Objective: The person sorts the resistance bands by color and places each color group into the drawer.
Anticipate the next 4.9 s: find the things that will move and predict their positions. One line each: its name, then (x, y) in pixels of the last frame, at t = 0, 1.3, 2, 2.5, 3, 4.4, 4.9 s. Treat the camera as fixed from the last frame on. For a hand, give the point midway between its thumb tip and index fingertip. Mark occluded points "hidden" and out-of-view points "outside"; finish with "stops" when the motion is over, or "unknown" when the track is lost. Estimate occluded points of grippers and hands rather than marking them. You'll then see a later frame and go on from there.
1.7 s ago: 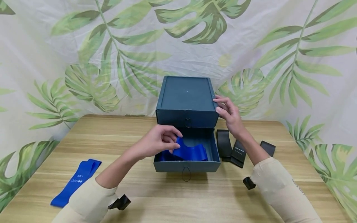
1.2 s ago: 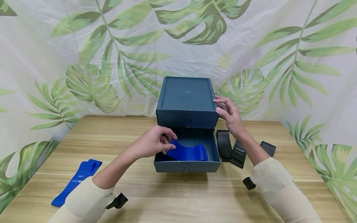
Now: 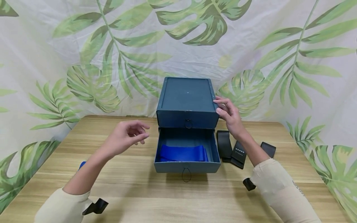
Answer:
blue resistance band: (83, 165) (77, 184) (78, 183) (93, 176) (105, 170) (132, 157) (139, 153)
left hand: (142, 133) (85, 162) (87, 163) (102, 159) (110, 155) (126, 141) (132, 136)

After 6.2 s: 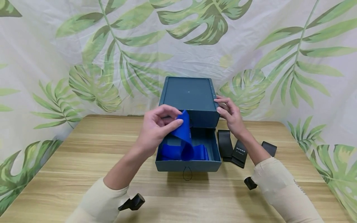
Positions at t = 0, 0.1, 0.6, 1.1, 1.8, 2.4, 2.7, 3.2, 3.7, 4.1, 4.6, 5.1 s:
blue resistance band: (184, 136) (189, 136) (201, 137) (205, 141) (191, 150) (185, 152) (185, 152) (184, 148) (184, 148) (184, 148) hidden hidden
teal drawer with loop handle: (189, 158) (189, 158) (189, 158) (189, 158) (189, 158) (189, 158) (189, 158) (189, 158) (188, 157) (187, 149) (188, 134) (187, 133)
left hand: (175, 119) (179, 119) (193, 120) (201, 127) (173, 141) (167, 143) (167, 143) (179, 168) (182, 181) (182, 168) (183, 142) (179, 126)

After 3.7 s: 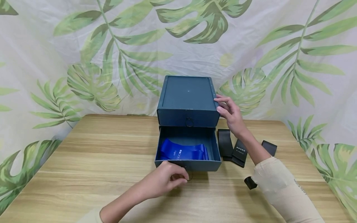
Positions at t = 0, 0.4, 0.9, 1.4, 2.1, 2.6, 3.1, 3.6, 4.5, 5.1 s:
teal drawer with loop handle: (188, 157) (186, 149) (188, 134) stops
yellow drawer with loop handle: hidden hidden (186, 146) (186, 146) (186, 146) (186, 146) (186, 146) (186, 146) (184, 147) (187, 155)
left hand: (182, 181) (182, 168) (183, 142) (178, 126) (166, 102) stops
right hand: (210, 104) (210, 105) (210, 104) (210, 104) (210, 104) (210, 105) (202, 129) (181, 152) (177, 155) (180, 169)

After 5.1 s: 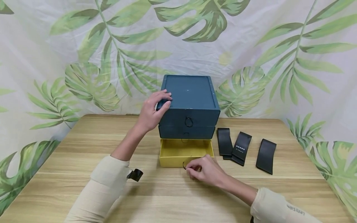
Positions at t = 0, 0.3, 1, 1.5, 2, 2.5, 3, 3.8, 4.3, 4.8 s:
yellow drawer with loop handle: (186, 154) (186, 156) (186, 161) stops
right hand: (180, 169) (180, 173) (180, 181) (179, 184) (198, 150) (215, 126) (214, 127) (216, 127) (220, 120) (220, 119)

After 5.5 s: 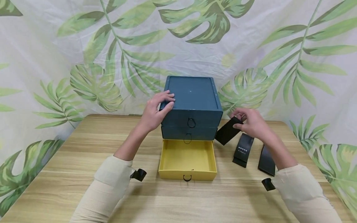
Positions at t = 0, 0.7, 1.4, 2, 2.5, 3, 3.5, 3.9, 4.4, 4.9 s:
plain black resistance band: (228, 131) (228, 136) (216, 143) (176, 154) (173, 155) (182, 162) stops
right hand: (224, 123) (226, 126) (214, 131) (174, 144) (171, 146) (185, 154) (191, 158) (203, 144) (224, 128) (235, 129)

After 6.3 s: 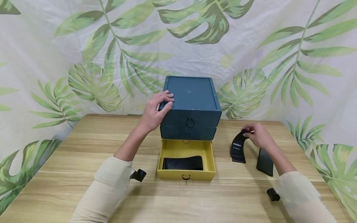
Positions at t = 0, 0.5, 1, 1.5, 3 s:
black resistance band with white print: (238, 146) (233, 142) (230, 136) (231, 135) (226, 141)
right hand: (235, 132) (231, 127) (229, 122) (229, 119) (223, 120)

